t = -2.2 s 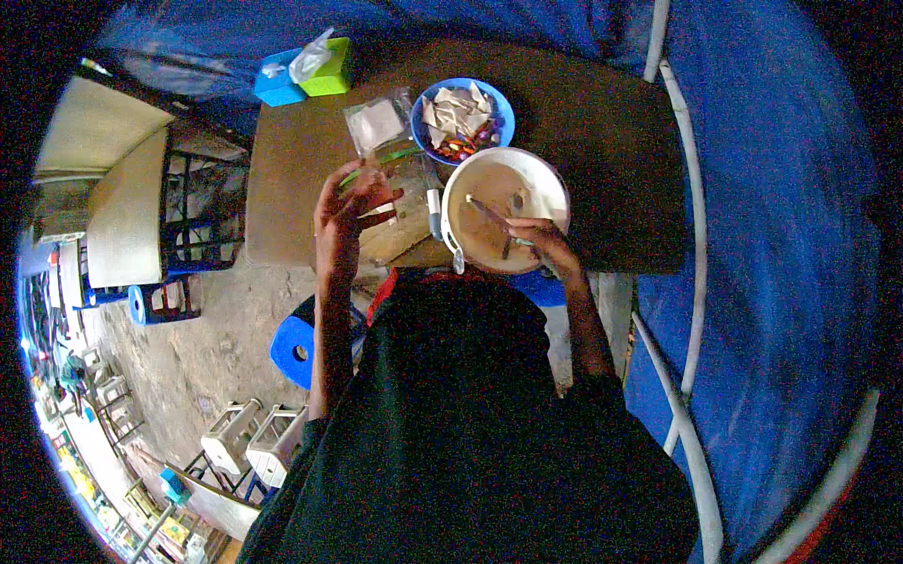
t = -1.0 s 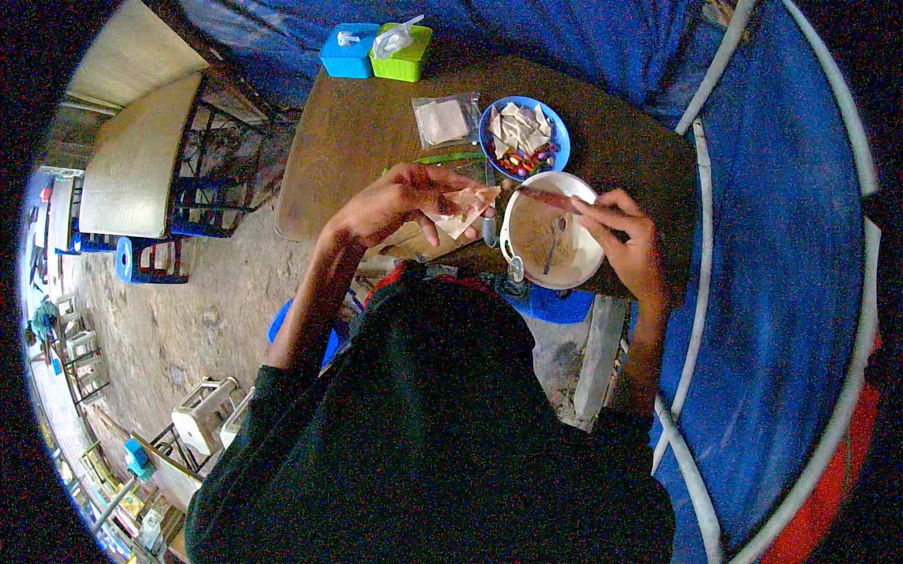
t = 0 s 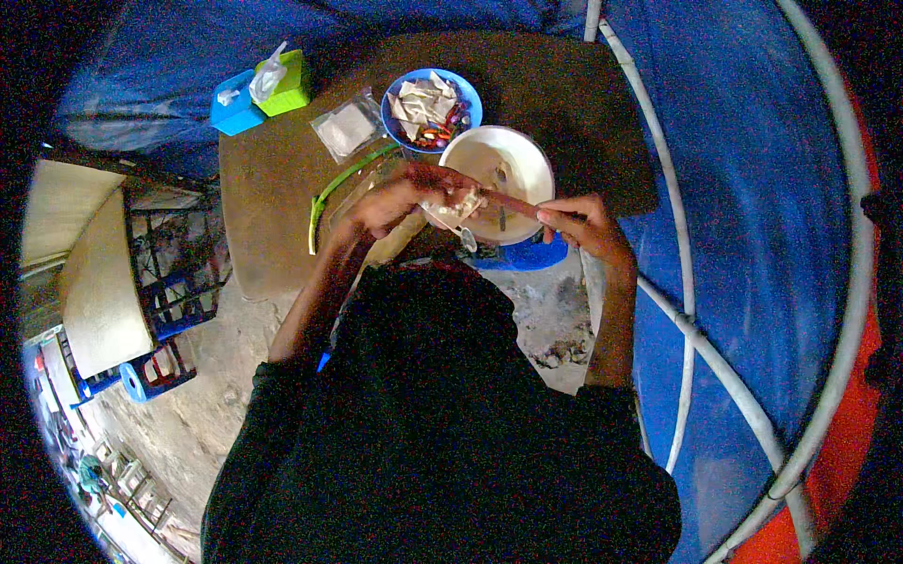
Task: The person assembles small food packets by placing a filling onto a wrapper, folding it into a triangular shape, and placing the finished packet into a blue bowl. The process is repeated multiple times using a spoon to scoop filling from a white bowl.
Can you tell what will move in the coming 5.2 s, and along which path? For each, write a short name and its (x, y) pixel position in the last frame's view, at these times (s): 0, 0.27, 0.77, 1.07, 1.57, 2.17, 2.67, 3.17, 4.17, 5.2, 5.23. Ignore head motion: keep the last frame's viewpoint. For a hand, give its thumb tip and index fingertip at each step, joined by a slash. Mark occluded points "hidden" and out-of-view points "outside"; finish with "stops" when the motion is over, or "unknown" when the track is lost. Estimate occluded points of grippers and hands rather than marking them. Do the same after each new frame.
small knife with pale green handle: (525, 209) (533, 207) (497, 188) (497, 190) (497, 195) (498, 203) stops
thin pale dough wrapper: (454, 207) (454, 203) (420, 169) (408, 164) (374, 180) (344, 188) (347, 184) (318, 195) (312, 213) (311, 231) (310, 234)
left hand: (448, 200)/(470, 189) (451, 196)/(472, 184) (397, 168)/(407, 159) (389, 162)/(392, 157) (332, 179)/(355, 178) (299, 201)/(321, 200) (297, 204)/(322, 200) (295, 207)/(322, 198) (293, 230)/(296, 217) (301, 246)/(302, 230) (301, 247)/(301, 230)
right hand: (542, 215)/(535, 217) (554, 209)/(546, 209) (494, 203)/(496, 189) (456, 158)/(451, 153) (398, 164)/(395, 154) (376, 174)/(369, 165) (370, 175)/(365, 167) (344, 202)/(326, 188) (317, 226)/(310, 207) (322, 247)/(319, 231) (324, 249)/(321, 233)

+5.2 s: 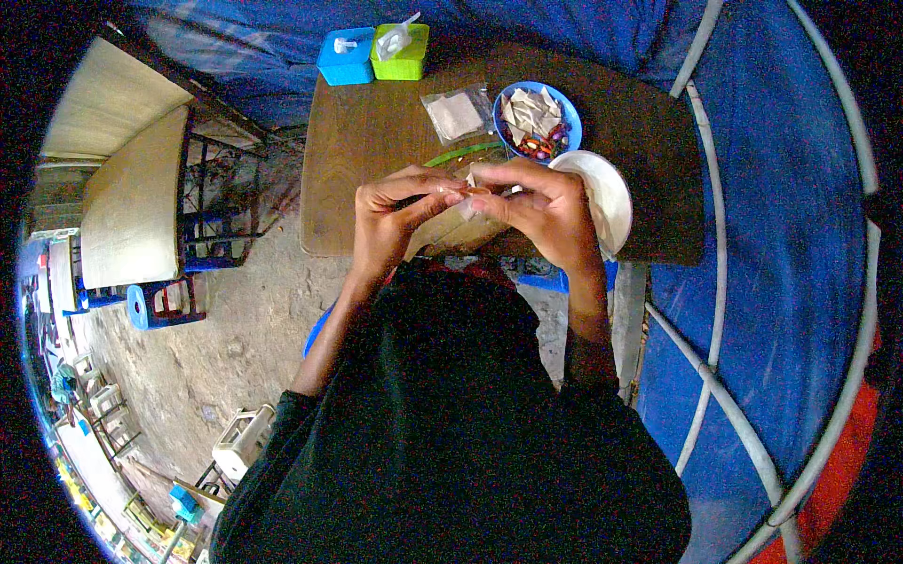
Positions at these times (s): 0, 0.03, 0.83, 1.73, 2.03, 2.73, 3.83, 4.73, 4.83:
thin pale dough wrapper: (470, 186) (467, 189) (467, 187) (492, 179) (522, 178) (585, 100) hidden hidden hidden
thin pale dough wrapper: hidden hidden hidden (491, 180) (491, 180) (491, 180) (491, 180) (471, 180) (473, 180)
left hand: (451, 198)/(458, 183) (450, 198)/(458, 183) (446, 204)/(453, 198) (473, 188)/(476, 184) (499, 189)/(502, 186) (426, 206)/(409, 189) (527, 130)/(524, 123) (467, 192)/(443, 165) (464, 188)/(445, 169)
right hand: (480, 204)/(480, 189) (479, 207)/(479, 192) (479, 196)/(476, 185) (506, 200)/(508, 184) (528, 197)/(525, 186) (592, 101)/(584, 95) (587, 240)/(595, 233) (582, 240)/(586, 233) (579, 239)/(582, 232)

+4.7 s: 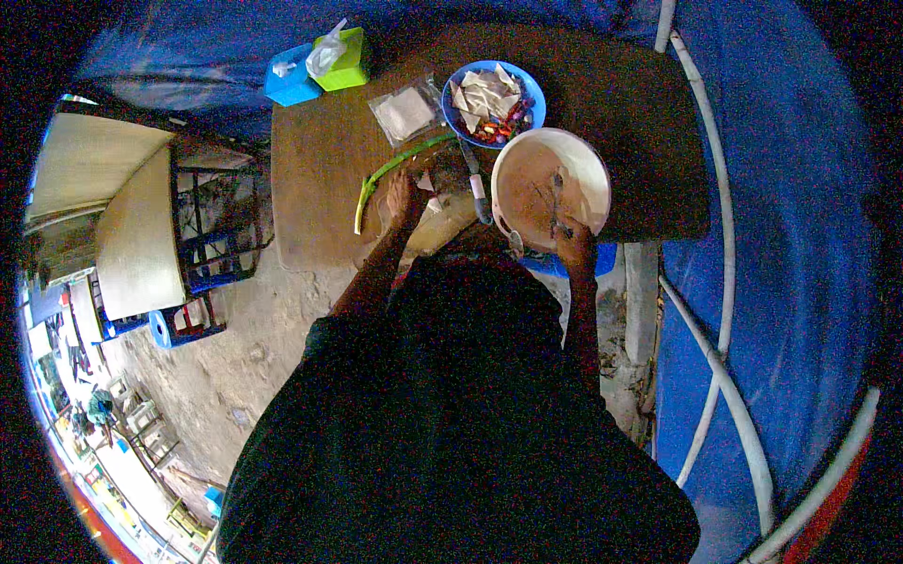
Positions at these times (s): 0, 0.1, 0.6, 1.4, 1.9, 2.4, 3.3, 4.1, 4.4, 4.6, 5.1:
small knife with pale green handle: (555, 214) (555, 215) (568, 210) (568, 218) (566, 226) (554, 239) (544, 226) (485, 198) (454, 197) (452, 196) (475, 208)
thin pale dough wrapper: (426, 183) (426, 184) (419, 190) (484, 196) (491, 205) (492, 206) (484, 183) (380, 172) (380, 179) (380, 179) (400, 198)
left hand: (436, 191)/(409, 167) (432, 188)/(409, 172) (416, 184)/(408, 183) (490, 194)/(478, 189) (484, 188)/(480, 185) (484, 186)/(482, 185) (460, 179)/(479, 173) (416, 169)/(425, 162) (416, 170)/(426, 160) (415, 174)/(428, 164) (400, 166)/(423, 170)
right hand: (559, 229)/(564, 220) (556, 229)/(560, 220) (569, 222)/(570, 210) (561, 226)/(563, 221) (565, 230)/(565, 227) (548, 230)/(547, 228) (550, 232)/(542, 217) (514, 219)/(519, 188) (491, 213)/(486, 183) (501, 215)/(493, 187) (525, 229)/(517, 198)

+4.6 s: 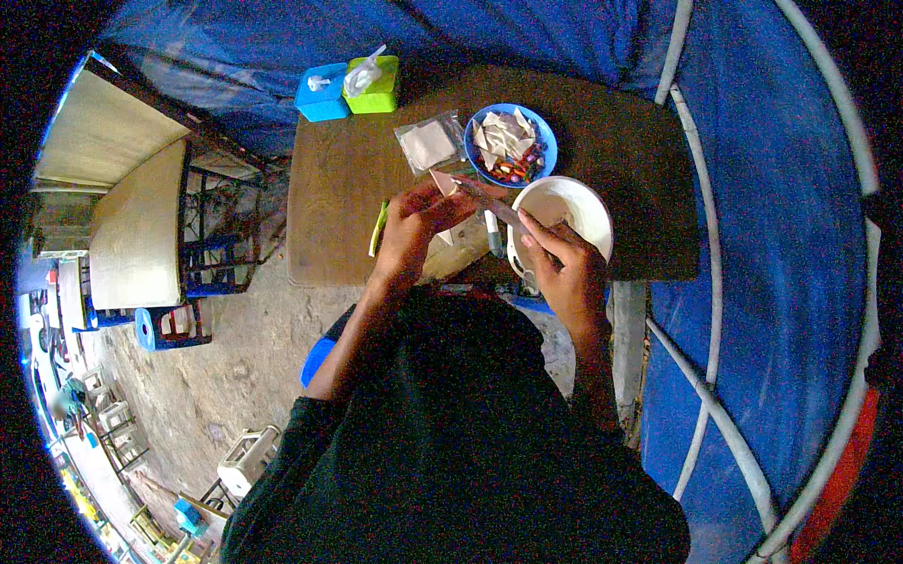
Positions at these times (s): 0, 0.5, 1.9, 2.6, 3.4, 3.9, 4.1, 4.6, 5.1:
small knife with pale green handle: (508, 214) (525, 227) (550, 263) (555, 257) (581, 241) (586, 246) (600, 226) (570, 198) (580, 203)
thin pale dough wrapper: (460, 188) (466, 209) (472, 202) (474, 203) (508, 247) (509, 261) (514, 257) (521, 261) (503, 236)
left hand: (456, 197)/(466, 190) (439, 189)/(459, 196) (440, 217)/(466, 207) (450, 199)/(465, 199) (503, 215)/(518, 219) (521, 245)/(528, 249) (521, 239)/(537, 232) (526, 240)/(539, 209) (491, 222)/(494, 213)
right hand: (530, 242)/(525, 216) (550, 256)/(545, 228) (550, 268)/(549, 263) (558, 265)/(552, 258) (593, 251)/(582, 241) (599, 249)/(587, 244) (611, 236)/(604, 232) (540, 230)/(536, 232) (576, 221)/(566, 218)

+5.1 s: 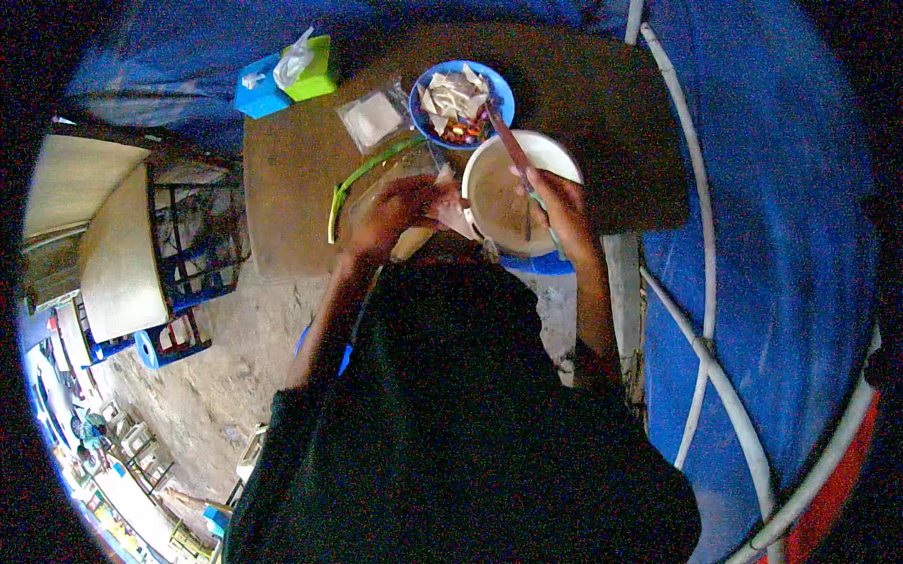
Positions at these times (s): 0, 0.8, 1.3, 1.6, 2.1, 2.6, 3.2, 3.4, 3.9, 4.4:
small knife with pale green handle: (521, 165) (540, 228) (529, 231) (534, 202) (478, 209) (525, 203) (518, 213) stops
thin pale dough wrapper: (450, 209) (439, 210) (439, 204) (432, 191) (395, 188) (362, 196) (354, 194) (342, 203) (358, 210) (362, 195)
left hand: (431, 196)/(439, 184) (435, 210)/(447, 206) (446, 221)/(451, 200) (433, 214)/(445, 185) (393, 196)/(393, 180) (385, 205)/(373, 189) (364, 211)/(353, 182) (357, 212)/(346, 187) (338, 212)/(349, 204) (338, 207)/(350, 201)
right hand: (531, 181)/(522, 179) (545, 233)/(548, 232) (540, 233)/(533, 227) (551, 208)/(541, 205) (507, 214)/(496, 199) (546, 211)/(542, 200) (402, 199)/(404, 194) (369, 201)/(371, 196) (386, 210)/(390, 204) (382, 199)/(390, 190)

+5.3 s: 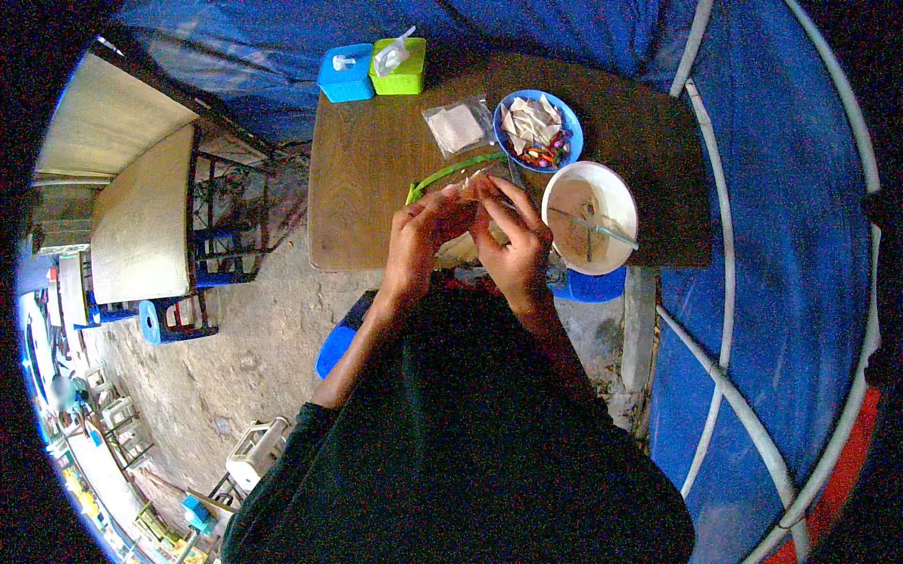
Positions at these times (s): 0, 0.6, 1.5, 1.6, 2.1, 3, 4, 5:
small knife with pale green handle: (593, 226) (593, 226) (593, 226) (593, 226) (593, 226) (593, 226) (593, 222) (610, 212)
thin pale dough wrapper: (467, 189) (489, 205) (487, 222) (485, 219) (491, 208) (557, 134) hidden hidden
thin pale dough wrapper: (480, 210) (480, 210) (480, 210) (480, 210) (480, 210) (480, 210) (464, 203) (460, 256)
left hand: (453, 194)/(469, 191) (473, 213)/(479, 204) (472, 227)/(474, 219) (481, 231)/(478, 215) (479, 233)/(476, 217) (421, 208)/(432, 221) (455, 207)/(425, 190) (434, 261)/(433, 252)
right hand: (484, 214)/(481, 185) (495, 216)/(490, 202) (495, 236)/(489, 218) (500, 232)/(495, 213) (502, 220)/(495, 212) (571, 129)/(573, 129) (594, 234)/(592, 220) (605, 248)/(603, 237)

